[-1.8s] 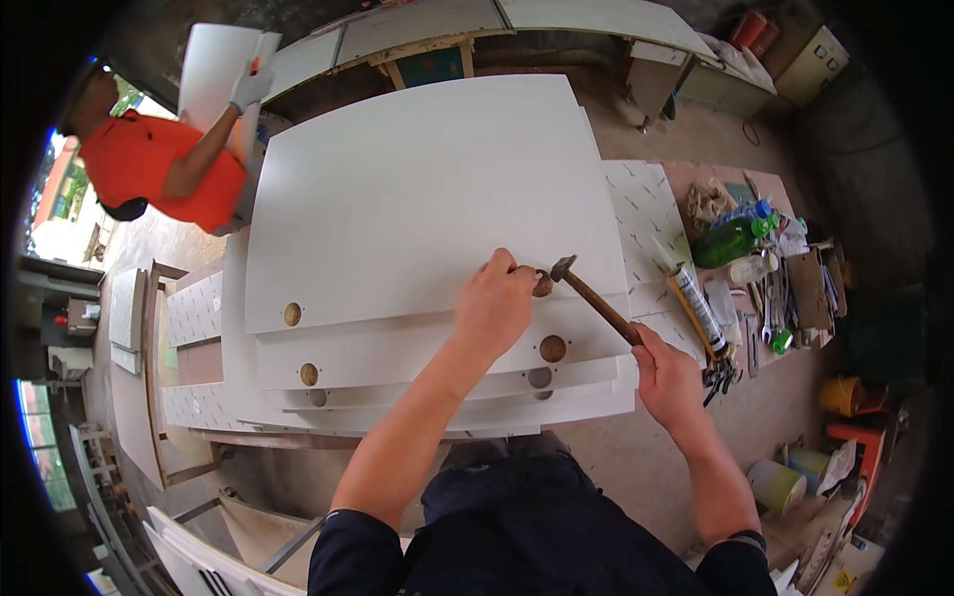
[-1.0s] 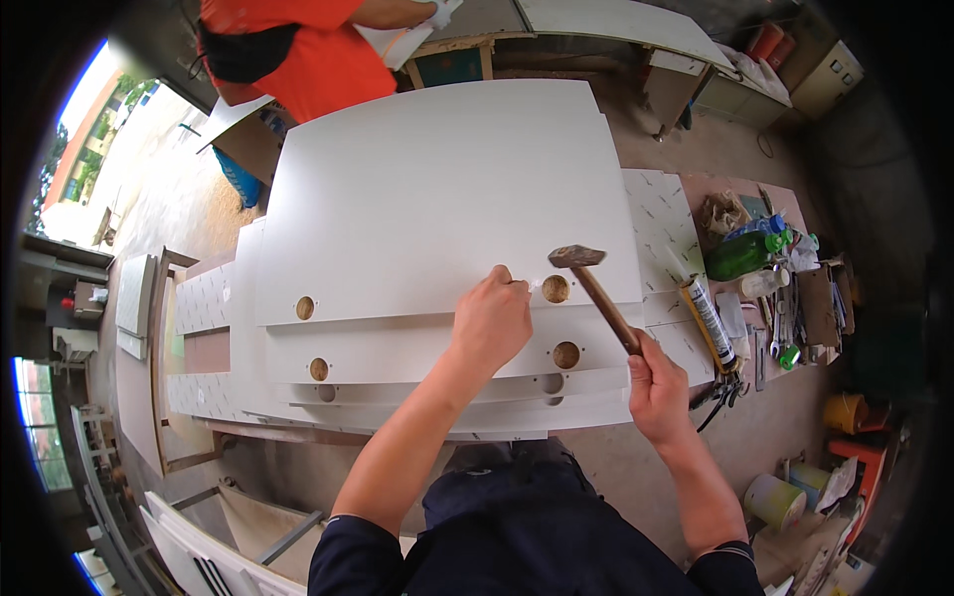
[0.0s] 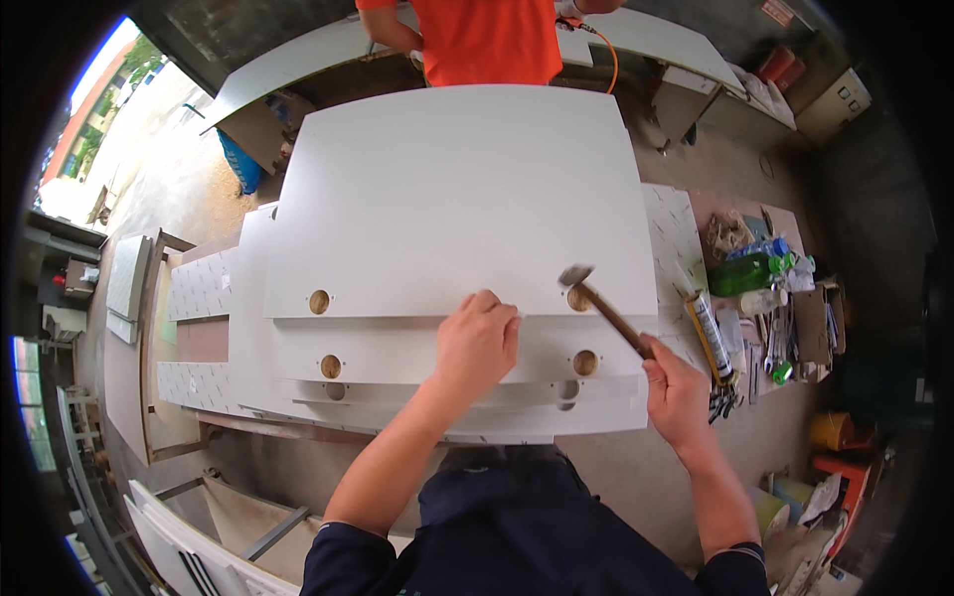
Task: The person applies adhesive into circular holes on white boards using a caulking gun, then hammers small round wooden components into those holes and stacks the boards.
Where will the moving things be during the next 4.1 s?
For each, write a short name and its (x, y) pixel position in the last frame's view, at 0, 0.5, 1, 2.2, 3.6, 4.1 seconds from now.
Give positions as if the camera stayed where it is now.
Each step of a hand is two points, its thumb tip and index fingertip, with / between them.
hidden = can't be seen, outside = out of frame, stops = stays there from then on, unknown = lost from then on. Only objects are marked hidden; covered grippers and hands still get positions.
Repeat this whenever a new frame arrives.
wooden-handled hammer: (605, 310) (550, 293) (564, 315) (661, 343) stops
yellow caulking gun: (710, 337) (710, 337) (710, 337) (697, 348) (481, 407) (513, 362)
white board with round holes: (462, 201) (462, 205) (476, 222) (453, 210) stops
left hand: (511, 321)/(512, 317) (330, 322)/(330, 318) (334, 343)/(335, 341) (683, 357)/(695, 339) (450, 405)/(432, 388) (457, 379)/(432, 361)
right hand: (647, 362)/(646, 341) (592, 329)/(591, 311) (596, 359)/(601, 339) (680, 429)/(681, 416) (642, 524)/(647, 476) (694, 512)/(662, 449)

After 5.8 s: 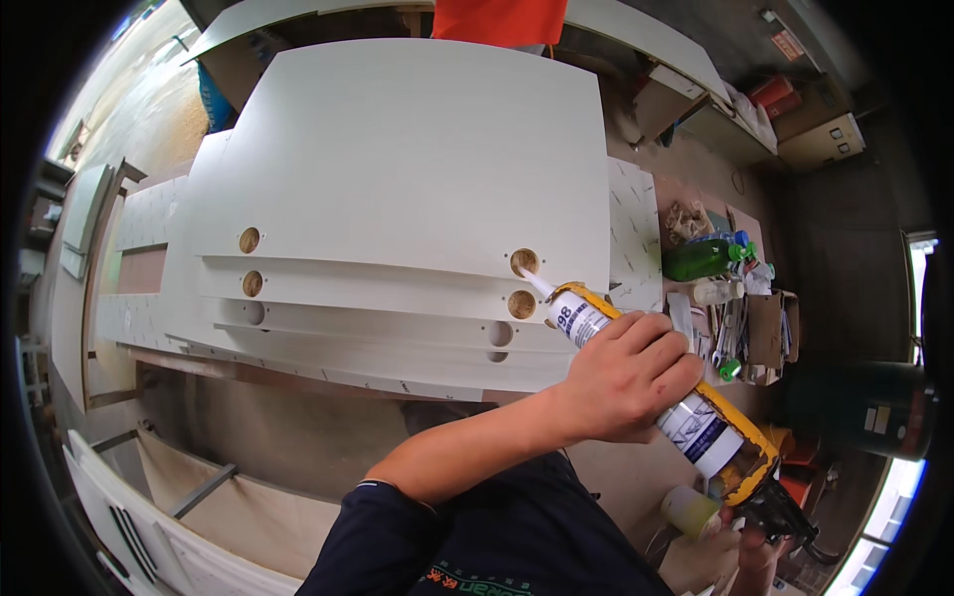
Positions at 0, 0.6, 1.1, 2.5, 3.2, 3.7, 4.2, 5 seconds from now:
yellow caulking gun: (674, 405) (675, 410) (694, 444) (650, 299) (648, 291) stops
left hand: (665, 398)/(690, 367) (654, 407)/(684, 380) (674, 435)/(712, 415) (628, 305)/(647, 286) (669, 483)/(672, 479) (625, 566)/(626, 557) stops
right hand: (752, 559)/(728, 512) (753, 515)/(723, 481) (757, 565)/(759, 502) (691, 431)/(686, 424) outside (709, 567)/(709, 565) (712, 566)/(711, 564) (721, 576)/(720, 575)

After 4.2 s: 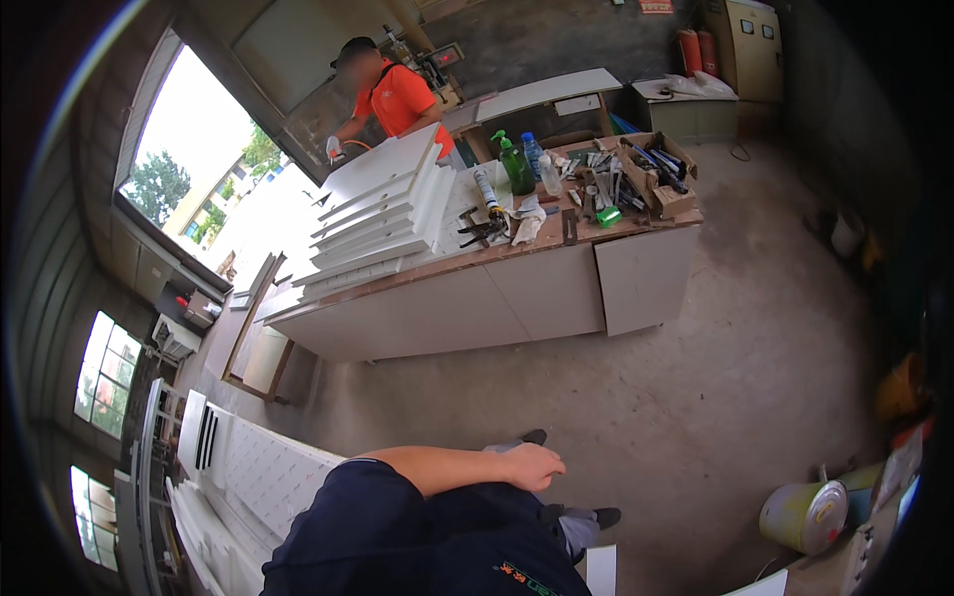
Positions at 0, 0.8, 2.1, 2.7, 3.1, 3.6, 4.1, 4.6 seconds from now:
handful of white round caps: hidden hidden (382, 302) (355, 279) (342, 287) (349, 280) (355, 274) (363, 251)
white round cap: hidden hidden (358, 273) (417, 177) (411, 187) (399, 201) (395, 201) (388, 198)
left hand: (547, 477)/(560, 472) (545, 467)/(560, 464) (371, 292)/(385, 288) (356, 275)/(362, 271) (345, 284)/(349, 280) (353, 276)/(358, 272) (359, 268)/(365, 265) (365, 246)/(380, 244)
right hand: (816, 565)/(818, 565) (827, 571)/(828, 572) (357, 272)/(360, 283) (420, 176)/(420, 174) (416, 183)/(418, 182) (407, 199)/(408, 198) (403, 211)/(402, 205) (362, 247)/(362, 240)

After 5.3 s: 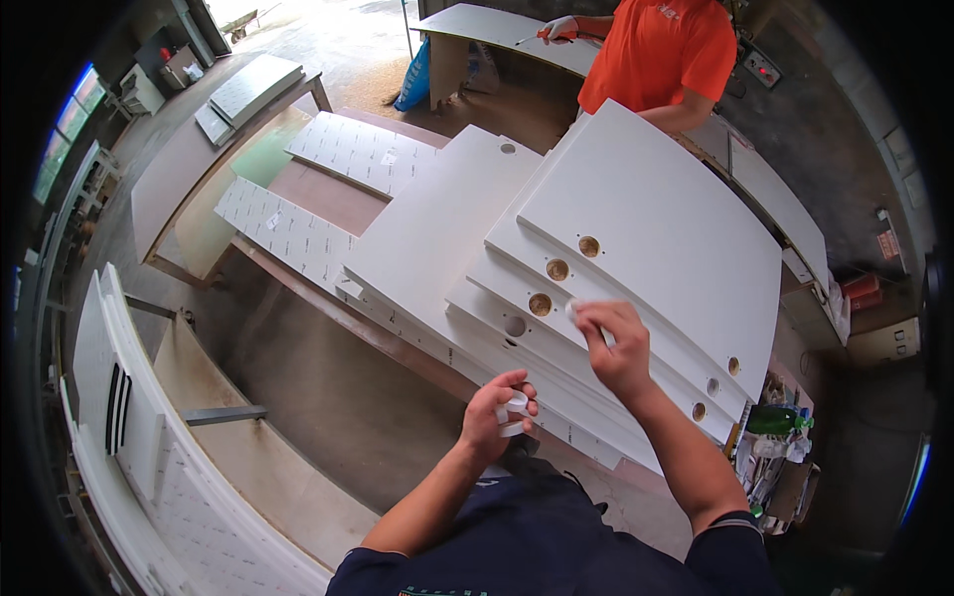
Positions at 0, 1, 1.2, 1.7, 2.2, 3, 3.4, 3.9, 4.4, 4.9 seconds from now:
white board with round holes: (663, 238) (663, 238) (663, 238) (663, 238) (663, 238) (663, 238) (663, 238) (663, 238) (677, 242) (661, 268)
handful of white round caps: (513, 411) (510, 382) (520, 382) (516, 377) (493, 420) (548, 464) (529, 473) hidden hidden hidden
white round cap: (575, 311) (553, 269) (553, 269) (553, 269) (553, 269) (553, 269) (553, 269) (553, 269) hidden hidden
white round cap: hidden hidden hidden (517, 351) (530, 303) (547, 311) stops
white round cap: hidden hidden hidden hidden hidden (640, 419) (688, 410) (693, 413) stops
left hand: (511, 392)/(528, 375) (495, 343)/(521, 350) (494, 337)/(525, 350) (498, 330)/(524, 355) (496, 381)/(502, 389) (588, 414)/(580, 402) (568, 444)/(562, 434) (527, 314)/(531, 288) (559, 287)/(574, 257) (517, 286)/(527, 271)
right hand: (581, 324)/(581, 320) (513, 398)/(511, 383) (518, 393)/(510, 368) (540, 363)/(534, 359) (533, 335)/(536, 311) (649, 420)/(649, 419) (692, 408)/(695, 414) (674, 443)/(686, 413) (658, 440)/(685, 410) (703, 430)/(713, 402)

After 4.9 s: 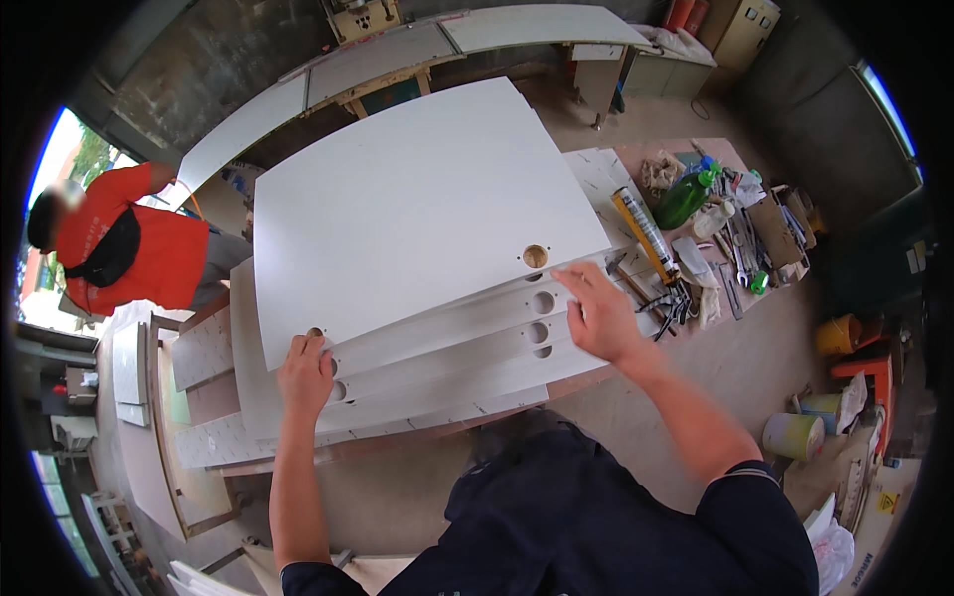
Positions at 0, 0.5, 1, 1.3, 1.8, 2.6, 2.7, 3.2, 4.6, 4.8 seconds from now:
wooden-handled hammer: (632, 283) (632, 283) (632, 283) (632, 283) (628, 282) (678, 225) (687, 199) (622, 267) (634, 254) (587, 273)
strip of small white plastic plugs: hidden hidden hidden hidden hidden (630, 298) (604, 299) (534, 272) (529, 274) (521, 276)
handful of white round caps: hidden hidden hidden (696, 298) (662, 245) hidden hidden hidden hidden hidden
left hand: (326, 356)/(320, 340) (318, 370)/(310, 357) (617, 388)/(615, 346) (651, 324)/(645, 311) (599, 315)/(593, 301) (625, 315)/(631, 306) (599, 321)/(609, 315) (521, 286)/(516, 287) (521, 282)/(519, 290) (514, 288)/(511, 294)
right hand: (573, 307)/(553, 277) (570, 311)/(548, 294) (586, 363)/(573, 358) (692, 297)/(697, 284) (636, 304)/(634, 294) (666, 235)/(666, 221) (673, 226)/(671, 208) (655, 317)/(647, 311) (646, 310)/(641, 310) (640, 304)/(638, 300)

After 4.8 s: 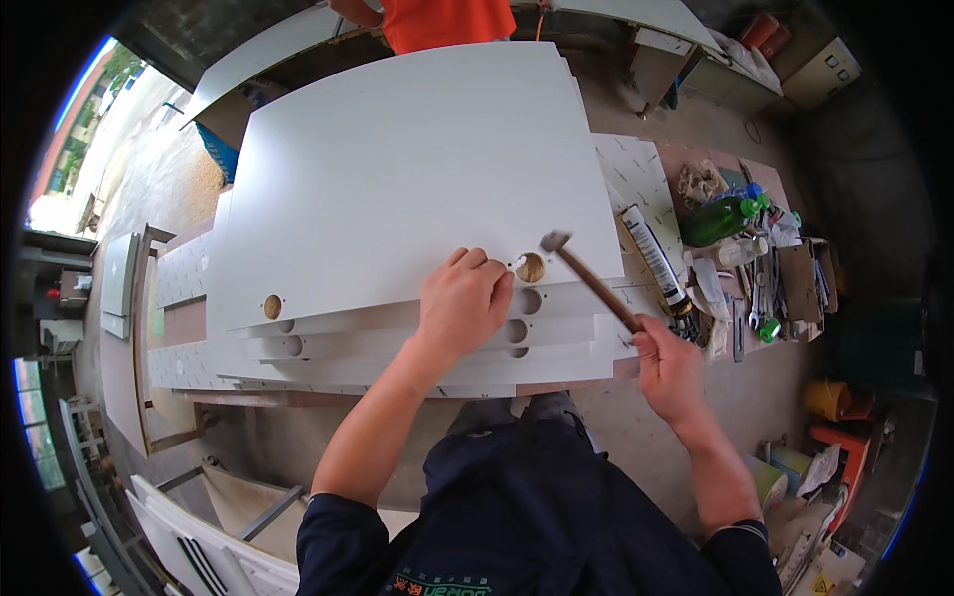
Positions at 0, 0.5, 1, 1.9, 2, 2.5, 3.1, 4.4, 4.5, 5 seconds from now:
wooden-handled hammer: (592, 282) (594, 286) (580, 281) (561, 287) (564, 289) (569, 284) (338, 306) (311, 296) (310, 299) (299, 297)
strip of small white plastic plugs: (516, 264) (507, 270) (509, 266) (410, 298) (402, 304) (298, 303) (314, 300) (289, 300) (291, 300) hidden
left hand: (504, 276)/(499, 281) (490, 281)/(488, 283) (493, 278)/(491, 280) (403, 309)/(403, 309) (394, 312)/(394, 312) (294, 314)/(294, 315) (304, 306)/(306, 305) (283, 305)/(284, 305) (285, 305)/(286, 305) (273, 312)/(273, 313)
right hand: (641, 332)/(641, 325) (641, 330)/(641, 323) (615, 332)/(616, 325) (616, 327)/(614, 318) (618, 327)/(616, 317) (604, 338)/(603, 334) (391, 348)/(396, 337) (358, 344)/(366, 332) (355, 345)/(361, 332) (346, 336)/(351, 322)

